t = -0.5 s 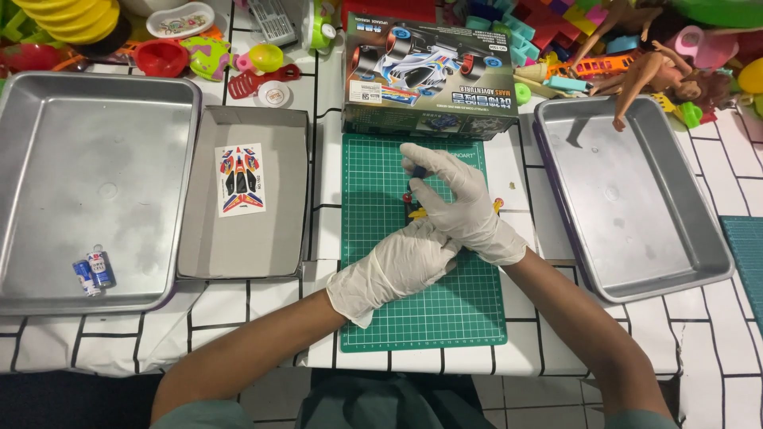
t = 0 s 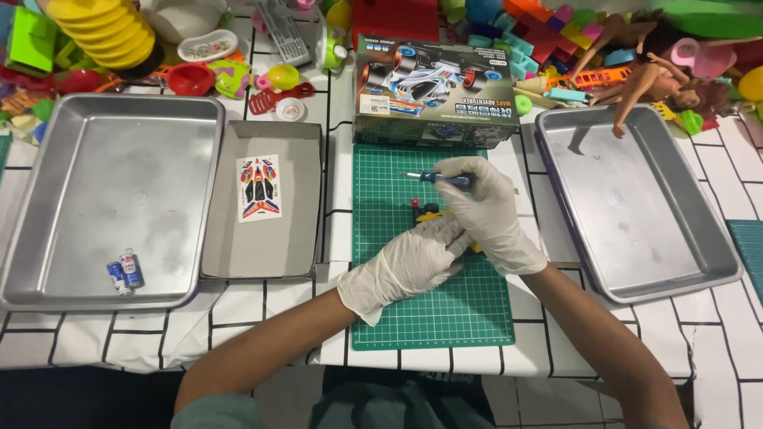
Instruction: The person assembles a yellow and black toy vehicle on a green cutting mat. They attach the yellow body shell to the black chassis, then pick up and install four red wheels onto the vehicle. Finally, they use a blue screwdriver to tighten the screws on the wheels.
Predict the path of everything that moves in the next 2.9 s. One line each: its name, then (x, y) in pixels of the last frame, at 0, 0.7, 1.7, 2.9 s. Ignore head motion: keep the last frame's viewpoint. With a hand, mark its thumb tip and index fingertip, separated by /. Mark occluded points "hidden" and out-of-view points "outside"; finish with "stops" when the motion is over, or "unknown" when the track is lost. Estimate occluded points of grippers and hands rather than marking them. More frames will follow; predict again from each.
blue screwdriver: (445, 179) (412, 236) (169, 260) (169, 260)
yellow and black toy car: (446, 223) (467, 235) (443, 244) (277, 218)
left hand: (466, 265)/(471, 234) (408, 228)/(409, 230) (379, 253)/(352, 232) (283, 270)/(276, 289)
right hand: (434, 183)/(443, 170) (452, 258)/(449, 238) (463, 258)/(436, 220) (466, 217)/(466, 188)

